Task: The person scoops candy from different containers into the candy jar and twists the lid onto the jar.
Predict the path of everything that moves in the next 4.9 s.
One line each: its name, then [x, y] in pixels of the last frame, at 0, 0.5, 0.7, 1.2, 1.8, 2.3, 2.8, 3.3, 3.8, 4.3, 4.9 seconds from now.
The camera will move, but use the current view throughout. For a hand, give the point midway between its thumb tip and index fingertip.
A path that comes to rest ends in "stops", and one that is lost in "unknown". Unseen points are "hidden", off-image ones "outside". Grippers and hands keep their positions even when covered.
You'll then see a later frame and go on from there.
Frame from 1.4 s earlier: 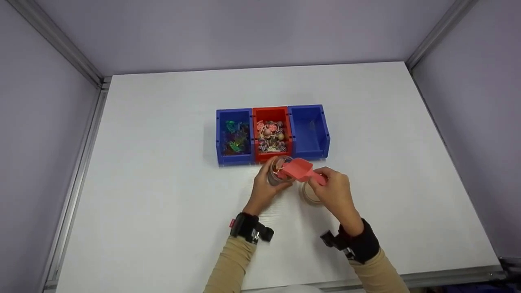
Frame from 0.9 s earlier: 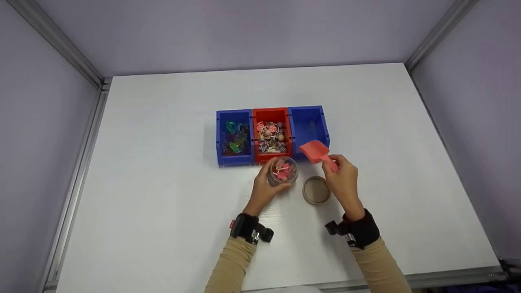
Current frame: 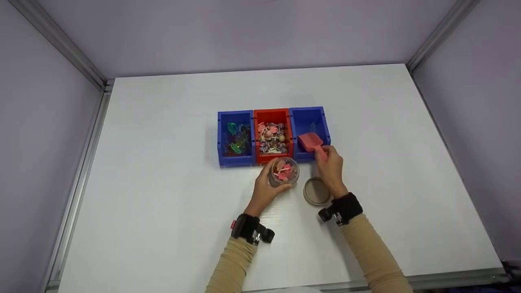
round beige jar lid: [317, 191] [317, 191] [317, 191] [317, 191] [316, 190] [315, 190] [314, 181] [313, 170] [307, 161] [291, 168] [287, 170]
right hand: [320, 149] [321, 154] [320, 157] [324, 169] [314, 186] [312, 187] [309, 177] [311, 163] [311, 158] [294, 164] [287, 169]

